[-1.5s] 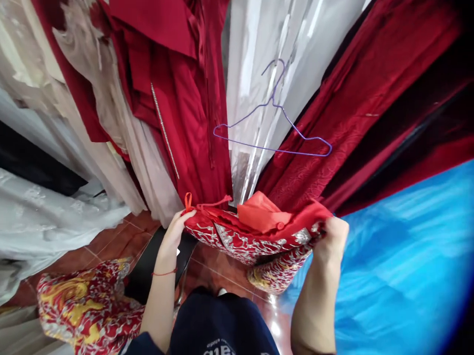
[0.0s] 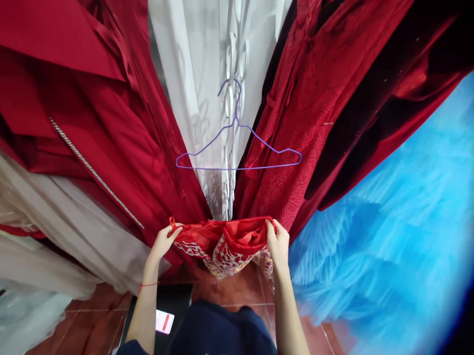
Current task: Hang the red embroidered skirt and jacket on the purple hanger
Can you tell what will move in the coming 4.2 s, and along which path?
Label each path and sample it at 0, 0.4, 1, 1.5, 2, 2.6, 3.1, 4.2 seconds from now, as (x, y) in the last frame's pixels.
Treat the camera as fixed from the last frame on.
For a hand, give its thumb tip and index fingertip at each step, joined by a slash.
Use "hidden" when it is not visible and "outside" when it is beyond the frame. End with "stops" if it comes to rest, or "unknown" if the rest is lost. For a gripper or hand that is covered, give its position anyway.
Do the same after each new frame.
red embroidered skirt: (224, 245) (242, 242) (254, 234) (265, 222) (259, 222) (252, 216) (258, 219) (238, 211)
left hand: (182, 229)/(182, 229) (171, 257)/(169, 254) (213, 226)/(211, 223) (231, 219)/(233, 208) (227, 230)/(223, 229) (237, 210)/(239, 197) (210, 212)/(204, 218) (196, 183)/(191, 189)
right hand: (265, 221)/(264, 230) (280, 212)/(279, 225) (287, 191)/(290, 204) (292, 179)/(295, 189) (284, 174)/(288, 185) (269, 177)/(274, 187) (295, 176)/(297, 187) (278, 173)/(284, 184)

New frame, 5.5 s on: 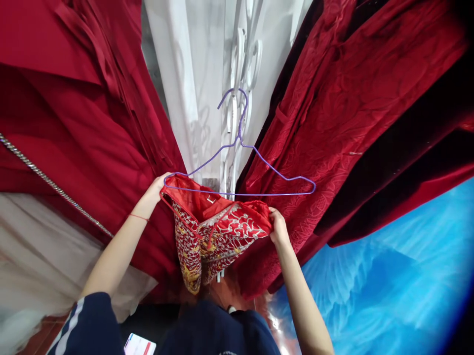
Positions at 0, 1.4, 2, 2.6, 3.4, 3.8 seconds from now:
red embroidered skirt: (216, 229) (225, 233) (236, 224) (247, 234) (230, 235) (225, 234)
left hand: (177, 173)/(175, 177) (156, 184)/(142, 197) (202, 162)/(196, 175) (204, 176)/(194, 181) (197, 177)/(189, 184) (196, 174)/(189, 180)
right hand: (265, 211)/(265, 210) (298, 185)/(289, 191) (315, 186)/(306, 191) (359, 164)/(331, 182) (305, 167)/(306, 166) (275, 182)/(268, 173)

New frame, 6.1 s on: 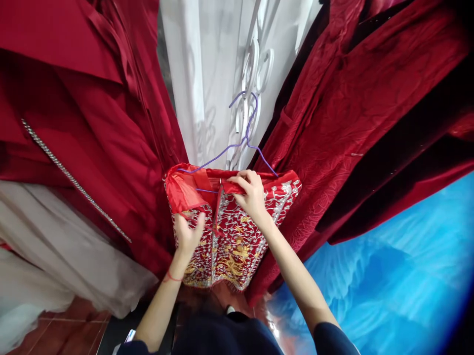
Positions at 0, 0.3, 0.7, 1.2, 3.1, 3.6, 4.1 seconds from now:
red embroidered skirt: (226, 227) (229, 226) (229, 225) (224, 224) (230, 218) (226, 211) (218, 209)
left hand: (203, 213)/(195, 209) (220, 212)/(215, 208) (214, 208)/(213, 212) (214, 234)/(211, 226) (212, 226)/(212, 226) unknown
right hand: (234, 188)/(226, 181) (228, 196)/(222, 187) (217, 227)/(215, 234) (205, 225)/(206, 231) (211, 226)/(211, 241) (214, 204)/(206, 207) (211, 193)/(205, 193)

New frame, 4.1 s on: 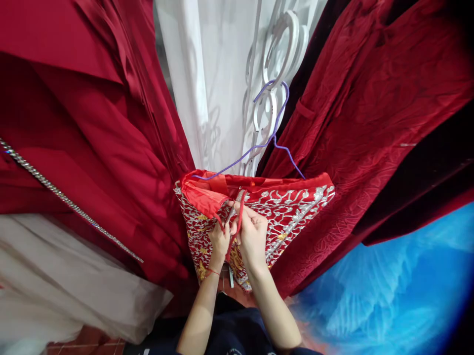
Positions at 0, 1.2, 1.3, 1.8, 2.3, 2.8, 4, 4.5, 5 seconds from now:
red embroidered skirt: (246, 222) (245, 233) (245, 231) (244, 233) (245, 236) (251, 233) (254, 232) (253, 239) (260, 233)
right hand: (236, 204)/(226, 203) (239, 213)/(235, 217) (238, 212)/(235, 216) (234, 211)/(230, 211) (236, 215)/(234, 220) (237, 212)/(236, 218) (246, 212)/(247, 225) (252, 201)/(246, 216) (289, 178)/(282, 175)

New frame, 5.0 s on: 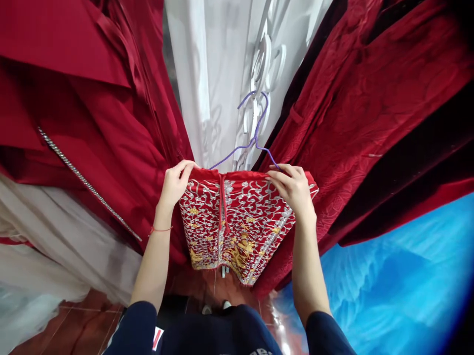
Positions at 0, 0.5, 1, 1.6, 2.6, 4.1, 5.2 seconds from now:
red embroidered skirt: (237, 222) (237, 224) (238, 221) (235, 216) (234, 210) (248, 215) (244, 218)
left hand: (193, 164)/(197, 168) (199, 158)/(201, 162) (199, 170)/(200, 167) (187, 155)/(188, 154) (185, 160)/(187, 158) (218, 190)/(216, 190) (211, 205)/(207, 213)
right hand: (268, 178)/(264, 175) (272, 178)/(266, 172) (301, 178)/(295, 174) (273, 179)/(263, 177) (280, 183)/(281, 185) (212, 209)/(208, 209) (219, 205)/(217, 207)

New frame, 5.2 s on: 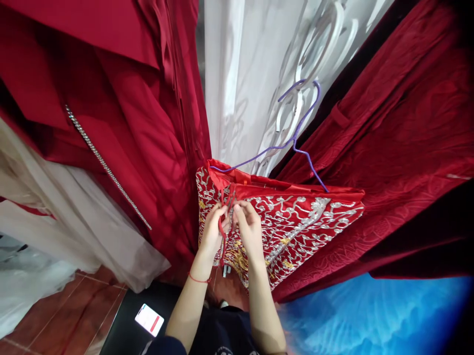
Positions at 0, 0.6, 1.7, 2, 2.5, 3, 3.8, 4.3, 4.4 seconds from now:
red embroidered skirt: (264, 227) (264, 223) (265, 223) (266, 222) (264, 222) (254, 226) (259, 227) (262, 224) (262, 224)
left hand: (227, 206)/(222, 215) (224, 216)/(226, 216) (236, 181)/(234, 190) (232, 176)/(229, 187) (216, 183)/(222, 184) (236, 203)/(234, 203) (237, 209)/(234, 207) (216, 173)/(215, 176) (211, 172)/(211, 173)
right hand: (237, 208)/(234, 210) (240, 213)/(234, 207) (234, 187)/(233, 187) (244, 177)/(241, 182) (250, 189)/(247, 195) (243, 196)/(235, 189) (234, 202)/(230, 199) (255, 186)/(253, 183) (257, 184)/(256, 182)

